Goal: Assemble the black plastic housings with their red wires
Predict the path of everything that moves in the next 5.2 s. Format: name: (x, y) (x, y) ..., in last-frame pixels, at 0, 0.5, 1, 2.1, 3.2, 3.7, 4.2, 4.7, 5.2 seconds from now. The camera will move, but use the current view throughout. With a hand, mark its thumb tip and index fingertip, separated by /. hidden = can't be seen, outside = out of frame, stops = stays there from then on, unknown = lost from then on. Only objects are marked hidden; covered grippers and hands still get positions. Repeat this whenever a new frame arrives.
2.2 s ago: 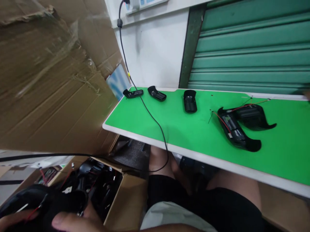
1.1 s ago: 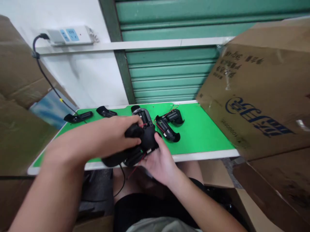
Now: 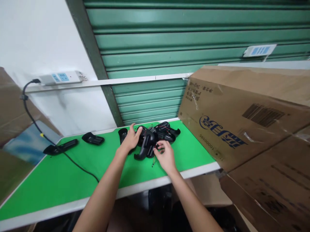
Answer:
black plastic housing with red wire: (144, 148) (139, 162) (139, 163) (141, 134) (148, 147) (143, 134) stops
black plastic housing with red wire: hidden (118, 148) (126, 146) (117, 142) stops
left hand: (140, 128)/(136, 124) (137, 132)/(136, 127) (123, 144)/(125, 142) (140, 124)/(147, 125) (152, 135)/(156, 144) (142, 128)/(147, 124) (143, 126)/(146, 124) (144, 124)/(146, 121) (141, 124)/(142, 122)
right hand: (155, 148)/(157, 145) (154, 152)/(150, 149) (142, 174)/(129, 159) (145, 136)/(132, 126) (149, 122)/(149, 120) (145, 126)/(148, 126) (144, 126)/(147, 125) (147, 123)/(147, 122) (145, 130)/(140, 129)

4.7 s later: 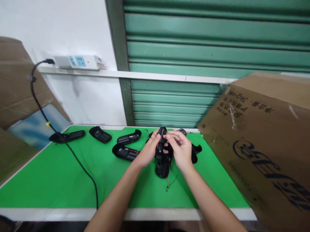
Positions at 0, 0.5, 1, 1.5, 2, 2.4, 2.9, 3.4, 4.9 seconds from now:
left hand: (162, 134)/(163, 130) (157, 133)/(159, 130) (159, 134)/(160, 128) (158, 134)/(162, 130) (156, 133)/(160, 129) (156, 134)/(160, 129) (158, 134)/(160, 129) (160, 136)/(160, 126) (164, 148)/(166, 138)
right hand: (167, 135)/(167, 134) (162, 142)/(156, 140) (162, 144)/(163, 132) (162, 144)/(164, 140) (162, 144)/(164, 148) (162, 144)/(166, 148) (161, 145)/(164, 151) (162, 146)/(162, 152) (164, 148)/(165, 127)

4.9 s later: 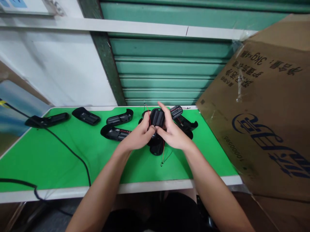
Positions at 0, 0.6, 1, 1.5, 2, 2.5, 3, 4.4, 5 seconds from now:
black plastic housing with red wire: (156, 122) (157, 122) (160, 122) (161, 121) (206, 116) (201, 121) (205, 125) stops
black plastic housing with red wire: (187, 123) (187, 123) (187, 123) (187, 123) (187, 123) (187, 123) (184, 128) (149, 115) (165, 116)
left hand: (156, 126)/(158, 116) (153, 130)/(159, 116) (156, 124)/(161, 114) (163, 127)/(160, 108) (171, 136)/(174, 132) (166, 137)/(171, 133) (164, 133)/(168, 130) (139, 103)/(137, 109) (141, 108)/(162, 123)
right hand: (155, 126)/(158, 102) (157, 128)/(156, 105) (160, 127)/(158, 102) (160, 118)/(157, 103) (205, 111)/(201, 100) (193, 114)/(192, 110) (176, 123)/(179, 121) (155, 110)/(150, 105) (172, 101)/(164, 107)

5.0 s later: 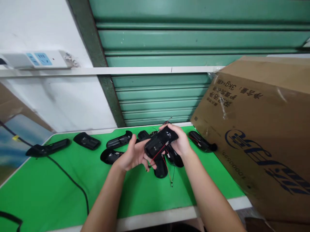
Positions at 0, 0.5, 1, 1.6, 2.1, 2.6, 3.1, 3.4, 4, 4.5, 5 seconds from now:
black plastic housing with red wire: (160, 142) (136, 135) (141, 148) (143, 165) (142, 154) (135, 149) (134, 148) (134, 150) (133, 150) (132, 150) (130, 149)
left hand: (139, 134)/(160, 144) (144, 135)/(144, 131) (138, 139)/(148, 136) (150, 154)/(158, 153) (148, 137)/(155, 136) (142, 134)/(148, 130) (141, 135)/(147, 131) (142, 135)/(149, 134) (141, 134)/(149, 135) (141, 135)/(150, 135) (140, 135)/(148, 137)
right hand: (166, 125)/(160, 129) (154, 136)/(149, 129) (156, 140)/(154, 133) (159, 139)/(156, 137) (153, 132)/(157, 135) (148, 137)/(147, 135) (148, 142)/(143, 134) (148, 143)/(146, 133) (148, 142)/(148, 138) (148, 142)/(149, 140) (147, 143)/(145, 143)

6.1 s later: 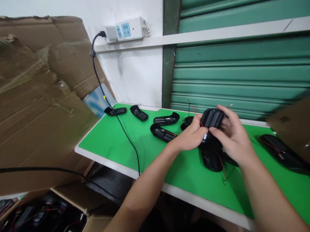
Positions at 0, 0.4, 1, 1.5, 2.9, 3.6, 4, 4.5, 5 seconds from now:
black plastic housing with red wire: (211, 124) (217, 123) (225, 122) (230, 121) (286, 134) (285, 151) stops
black plastic housing with red wire: (230, 158) (230, 158) (230, 158) (230, 158) (230, 158) (249, 140) (276, 133) hidden outside
left hand: (206, 128)/(209, 120) (207, 129)/(210, 122) (209, 128)/(213, 121) (210, 129)/(214, 123) (222, 137)/(225, 134) (206, 139)/(214, 131) (212, 136)/(214, 130) (207, 114)/(212, 121) (231, 140)/(224, 138)
right hand: (208, 127)/(215, 106) (208, 130)/(213, 110) (208, 130)/(215, 112) (209, 130)/(217, 111) (281, 122)/(289, 108) (222, 138)/(220, 131) (235, 130)/(231, 125) (252, 138)/(233, 129) (226, 150)/(213, 119)

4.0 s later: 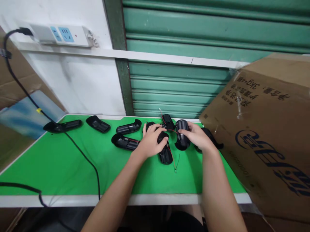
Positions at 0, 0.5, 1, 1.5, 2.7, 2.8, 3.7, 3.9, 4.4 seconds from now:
black plastic housing with red wire: (182, 134) (191, 140) (185, 149) (178, 126) (183, 161) (189, 159) (163, 132) (162, 133) (159, 131)
left hand: (166, 139)/(166, 133) (157, 121)/(163, 126) (173, 140)/(172, 138) (168, 132)/(162, 124) (177, 151)/(179, 155) (179, 150)/(178, 157) (160, 127)/(166, 127) (160, 126)/(166, 127) (156, 124)/(161, 126)
right hand: (179, 131)/(178, 127) (184, 136)/(175, 130) (172, 149)/(165, 124) (185, 122)/(179, 115) (168, 132)/(165, 128) (168, 129)/(162, 124) (165, 124)/(168, 125) (165, 124)/(167, 124) (162, 130)/(158, 127)

